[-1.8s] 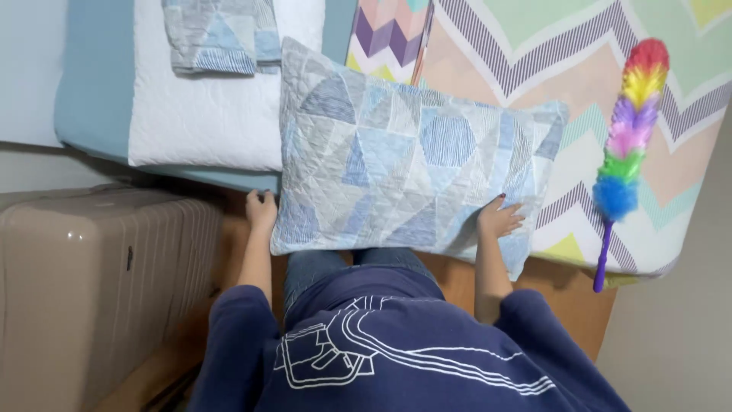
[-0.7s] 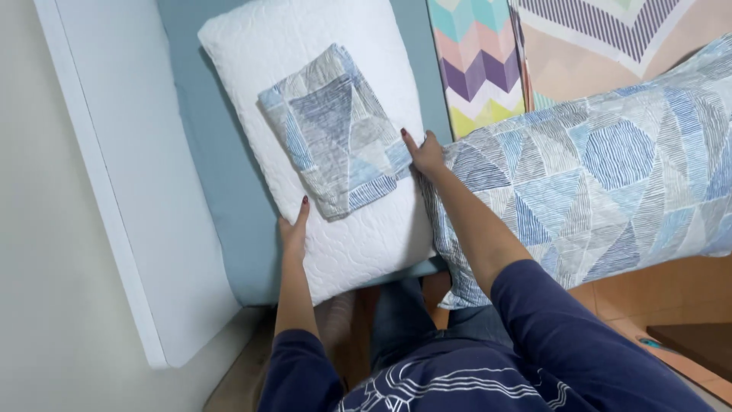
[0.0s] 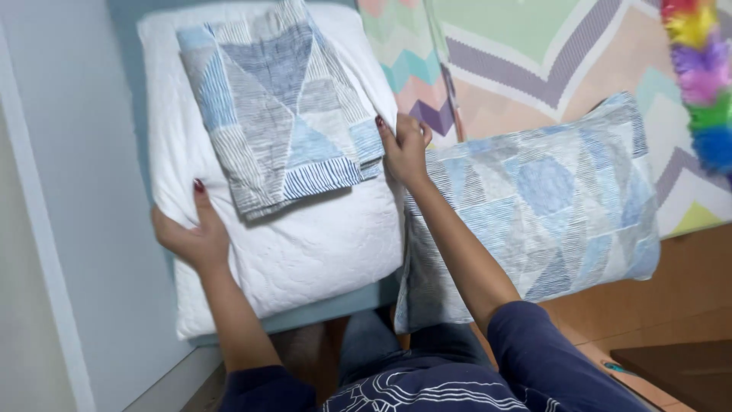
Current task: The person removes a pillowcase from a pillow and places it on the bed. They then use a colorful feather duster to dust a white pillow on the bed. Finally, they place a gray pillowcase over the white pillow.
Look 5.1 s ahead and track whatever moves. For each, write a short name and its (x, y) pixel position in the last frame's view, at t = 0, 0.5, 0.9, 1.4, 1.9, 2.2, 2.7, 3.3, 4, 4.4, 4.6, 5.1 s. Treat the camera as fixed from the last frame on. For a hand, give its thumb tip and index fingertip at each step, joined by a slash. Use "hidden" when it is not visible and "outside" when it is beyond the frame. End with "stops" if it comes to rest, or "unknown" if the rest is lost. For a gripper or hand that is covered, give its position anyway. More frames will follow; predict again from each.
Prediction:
blue-gray patterned pillow: (532, 212) (532, 212) (552, 210) (543, 223) (537, 213) (521, 218) (471, 204) (269, 243) (229, 209) (227, 210) (230, 209) (211, 212)
white quilted pillow: (274, 172) (498, 62) (479, 70) stops
folded patterned pillowcase: (280, 112) (506, 12) (524, 21) stops
left hand: (200, 187)/(179, 194) (408, 21)/(399, 21) (416, 197)/(383, 194) (410, 188)/(391, 191) (447, 180)/(434, 179) (452, 217)/(438, 209) (371, 310)/(356, 299) (241, 348)/(229, 344) (200, 306)/(189, 308) (196, 284)/(174, 285) (201, 277)/(184, 290) (134, 270)/(157, 281)
right hand: (382, 125)/(382, 121) (615, 42)/(628, 22) (554, 182)/(565, 162) (610, 265)/(578, 257) (637, 254)/(606, 261) (643, 269)/(614, 271) (616, 226)/(594, 216) (392, 109)/(393, 123) (348, 234)/(364, 224) (329, 245)/(342, 247) (324, 249)/(333, 252) (336, 243)/(334, 247)

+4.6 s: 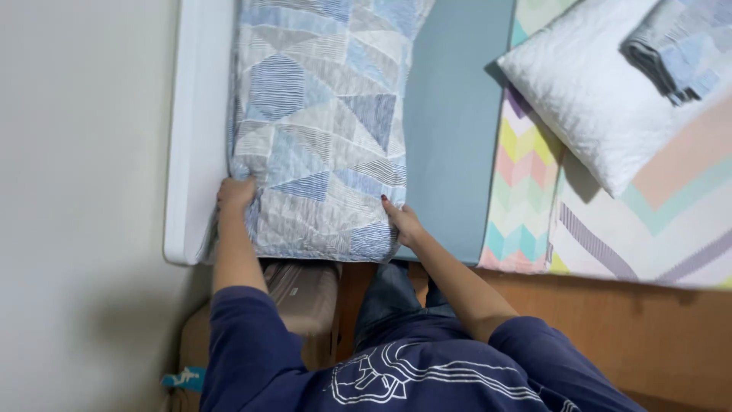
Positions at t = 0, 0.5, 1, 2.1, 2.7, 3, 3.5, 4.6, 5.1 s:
blue-gray patterned pillow: (320, 120) (319, 115) (311, 123) (308, 130) (267, 132) (249, 135) (262, 125) (293, 126) (307, 109)
left hand: (252, 177)/(228, 182) (223, 143)/(237, 164) (221, 177)/(228, 186) (209, 213)/(201, 213) (196, 240)/(164, 242) (325, 238)/(294, 250) (354, 247)/(354, 245) (335, 235)/(339, 239) (227, 91)/(209, 74)
right hand: (385, 199)/(386, 205) (397, 198)/(390, 200) (380, 201)/(395, 195) (398, 241)/(393, 236) (386, 237)/(389, 229) (356, 229)/(353, 224) (366, 201)/(361, 203) (407, 128)/(403, 135) (402, 129)/(395, 136)

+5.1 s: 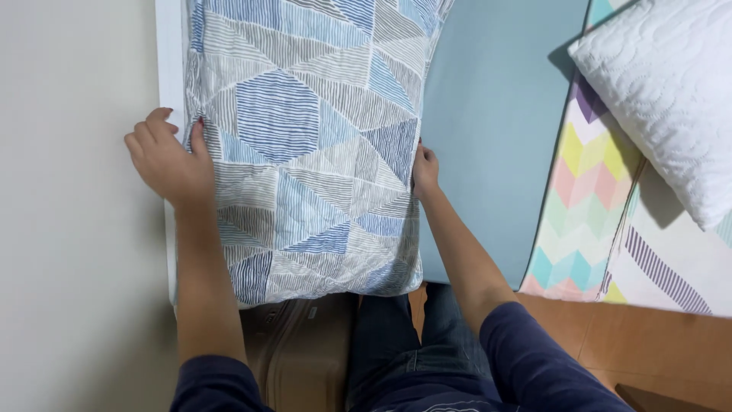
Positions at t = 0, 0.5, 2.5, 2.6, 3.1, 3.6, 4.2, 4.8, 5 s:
blue-gray patterned pillow: (303, 132) (315, 129) (318, 134) (314, 134) (338, 178) (359, 217) (320, 217) (314, 205) (316, 202)
left hand: (195, 131)/(168, 114) (196, 126)/(196, 145) (245, 0)/outside (261, 66)/(227, 23) (230, 267)/(211, 257) (240, 334)/(224, 353) (187, 339)/(197, 345) (178, 365)/(200, 370) (185, 363)/(201, 370)
right hand: (421, 141)/(413, 147) (424, 144)/(418, 139) (415, 147)/(398, 147) (417, 145)/(396, 143) (463, 210)/(456, 214) (466, 254)/(465, 258) (411, 260)/(410, 248) (384, 261)/(385, 244) (386, 262)/(385, 247)

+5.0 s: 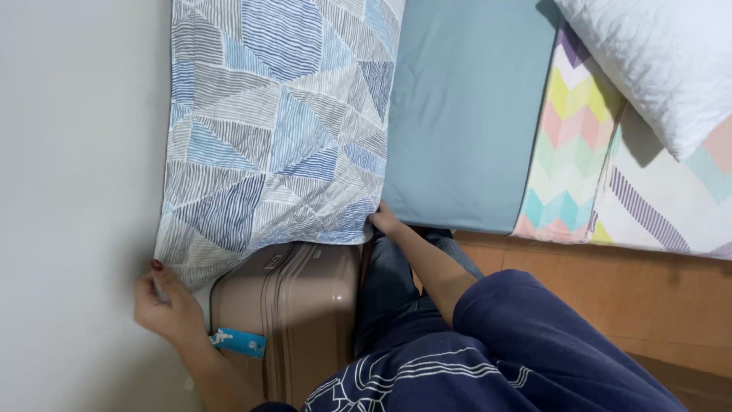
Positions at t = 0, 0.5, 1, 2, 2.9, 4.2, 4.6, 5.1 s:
blue-gray patterned pillow: (280, 92) (277, 108) (285, 89) (258, 57) (252, 82) (361, 107) stops
white quilted pillow: (658, 51) (658, 51) (658, 51) (658, 51) (658, 51) (658, 51) (658, 51) (595, 52)
left hand: (155, 266)/(174, 281) (223, 248)/(197, 240) (204, 90)/(168, 73) (173, 42)/(148, 22) (144, 218)/(134, 231) (402, 134)/(372, 109) (514, 164)/(495, 152) (613, 134)/(578, 133)
right hand: (368, 216)/(367, 204) (404, 227)/(407, 226) (388, 155)/(380, 155) (370, 126)/(362, 124) (356, 226)/(363, 225) (506, 257)/(504, 253) (578, 216)/(571, 214) (574, 232)/(566, 231)

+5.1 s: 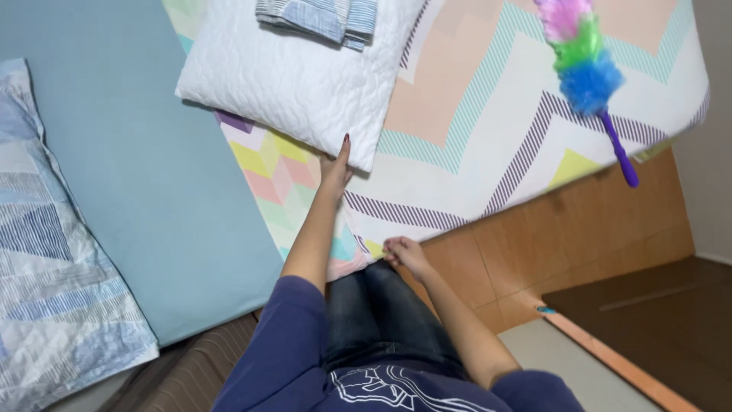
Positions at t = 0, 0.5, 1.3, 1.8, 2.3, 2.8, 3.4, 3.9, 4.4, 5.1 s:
white quilted pillow: (303, 63) (269, 81) (307, 145) (300, 141) (373, 154) (373, 139) stops
folded patterned pillowcase: (318, 16) (318, 16) (318, 16) (337, 153) (297, 205) (230, 201) stops
rainbow feather duster: (581, 57) (581, 57) (581, 57) (581, 57) (581, 57) (581, 57) (581, 57) (607, 8) outside (624, 46)
left hand: (348, 139)/(335, 145) (305, 123)/(307, 119) (218, 208)/(196, 201) (219, 205)/(227, 211) (304, 276)/(312, 268) (251, 292)/(249, 282) (404, 219)/(350, 180) (402, 219)/(340, 174) (406, 219)/(342, 178) (415, 227)/(375, 180)
right hand: (390, 241)/(385, 241) (421, 240)/(417, 239) (374, 162)/(393, 161) (362, 205)/(360, 198) (329, 265)/(339, 225) (332, 270)/(334, 266) (514, 189)/(511, 186) (557, 144)/(581, 130) (530, 140)/(538, 137) (554, 107)/(553, 123)

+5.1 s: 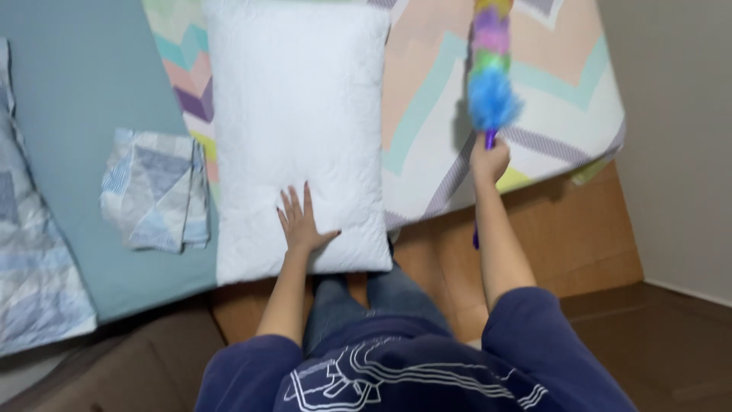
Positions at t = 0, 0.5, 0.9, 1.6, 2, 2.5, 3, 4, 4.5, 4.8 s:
white quilted pillow: (300, 132) (300, 132) (300, 132) (300, 132) (300, 132) (300, 132) (300, 132) (300, 132) (261, 198) (277, 175)
rainbow feather duster: (492, 69) (359, 125) (272, 348) (319, 368) (392, 130) (210, 329) (287, 369) (314, 333) (344, 230) (238, 292)
left hand: (341, 235)/(302, 184) (280, 308)/(239, 276) (252, 315)/(267, 312) (264, 335)/(289, 318) (295, 352)/(318, 328) (263, 371)/(273, 352) (262, 345)/(280, 330) (264, 354)/(277, 343) (280, 263)/(305, 260) (275, 258)/(294, 244)
right hand: (481, 131)/(483, 146) (392, 201)/(396, 195) (379, 319)/(393, 302) (409, 324)/(417, 308) (399, 211)/(398, 212) (355, 285)/(354, 273) (382, 322)/(391, 310) (418, 315)/(423, 309) (402, 292)/(407, 297) (386, 330)/(387, 330)

